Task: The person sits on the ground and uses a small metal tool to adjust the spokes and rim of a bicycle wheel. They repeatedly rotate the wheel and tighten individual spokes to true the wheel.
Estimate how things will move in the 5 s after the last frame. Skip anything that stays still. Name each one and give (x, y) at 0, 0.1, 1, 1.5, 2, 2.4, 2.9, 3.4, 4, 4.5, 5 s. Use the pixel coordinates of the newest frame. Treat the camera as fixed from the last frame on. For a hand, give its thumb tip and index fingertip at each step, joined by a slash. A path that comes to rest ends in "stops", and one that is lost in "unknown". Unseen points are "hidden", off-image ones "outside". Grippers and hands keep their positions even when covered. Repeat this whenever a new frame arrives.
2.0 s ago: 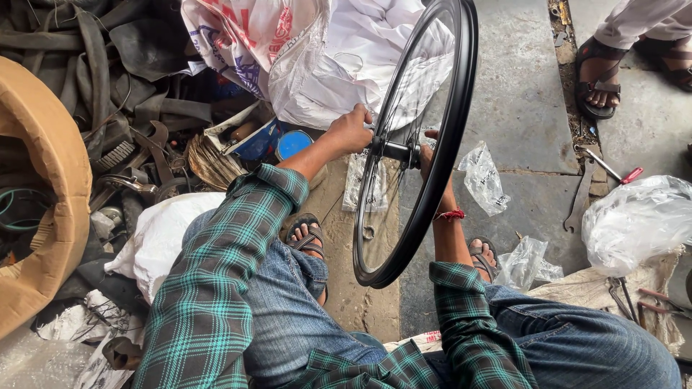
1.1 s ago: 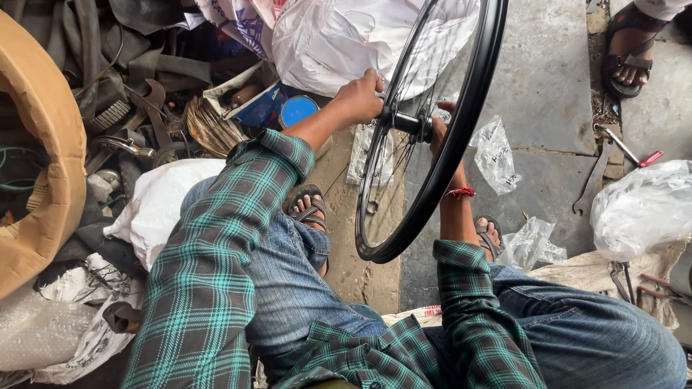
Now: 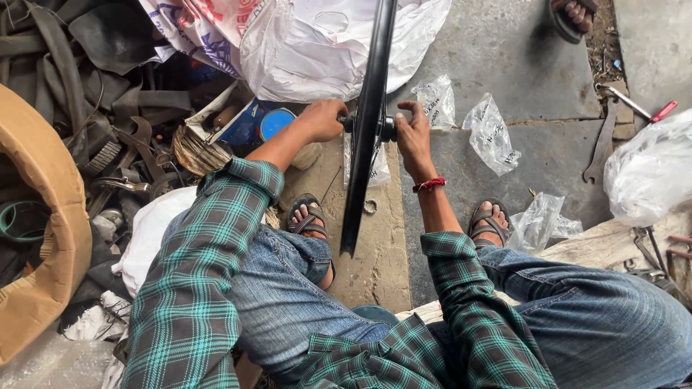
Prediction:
black spoked bicycle wheel: (369, 125) (368, 124) (374, 126) (366, 132) (363, 119) (406, 114) (667, 141) outside outside outside outside
left hand: (338, 123)/(344, 115) (339, 124)/(342, 118) (378, 139)/(379, 61) (356, 112)/(368, 87) (327, 127)/(332, 53) (291, 133)/(298, 86) (323, 149)/(347, 100) (305, 152)/(324, 115) (324, 151)/(336, 115) (333, 150)/(344, 114) (336, 153)/(349, 119)
right hand: (396, 113)/(396, 104) (395, 110)/(392, 106) (367, 157)/(372, 108) (358, 161)/(376, 129) (349, 151)/(366, 113) (374, 149)/(404, 118) (623, 144)/(655, 145) outside outside outside outside

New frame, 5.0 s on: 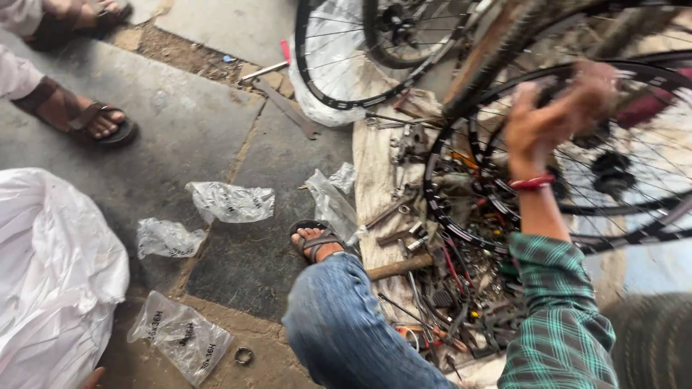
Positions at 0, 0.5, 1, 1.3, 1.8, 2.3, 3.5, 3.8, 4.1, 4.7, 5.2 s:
black spoked bicycle wheel: (551, 168) (583, 176) (598, 179) (598, 176) (211, 192) outside outside outside (38, 382) outside outside
small metal ring tool: (243, 356) (243, 356) (243, 356) (243, 356) (243, 356) (243, 356) (226, 346) (175, 329) (131, 336) (127, 358) hidden
left hand: (155, 379)/(124, 341) (155, 371)/(125, 326) (153, 380)/(125, 328) outside/(118, 339) outside outside outside outside outside outside outside
right hand: (528, 94)/(577, 73) (582, 129)/(667, 144) (575, 160)/(677, 137) (579, 158)/outside (279, 171)/(265, 117) (83, 386)/outside (228, 349)/(222, 335) (169, 315)/(166, 321) (86, 322)/(106, 313) (90, 342)/(114, 347) (74, 350)/(88, 335)

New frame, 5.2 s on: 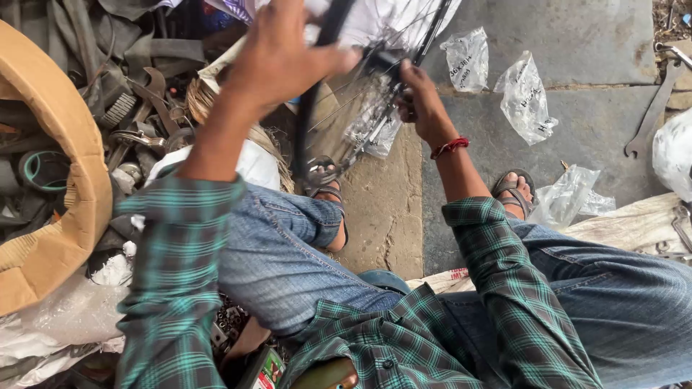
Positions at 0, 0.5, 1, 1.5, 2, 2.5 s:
black spoked bicycle wheel: (378, 61) (425, 24) (392, 50) (362, 52) (374, 63) (382, 69)
small metal ring tool: hidden hidden hidden (339, 155) (306, 127) (302, 112)
left hand: (348, 63)/(334, 2) (367, 67)/(370, 12) (338, 14)/outside outside outside (320, 13)/outside
right hand: (408, 61)/(402, 64) (436, 44)/(434, 51) (409, 56)/(405, 75) (338, 137)/(333, 130) (297, 150)/(286, 110) (297, 126)/(301, 95)

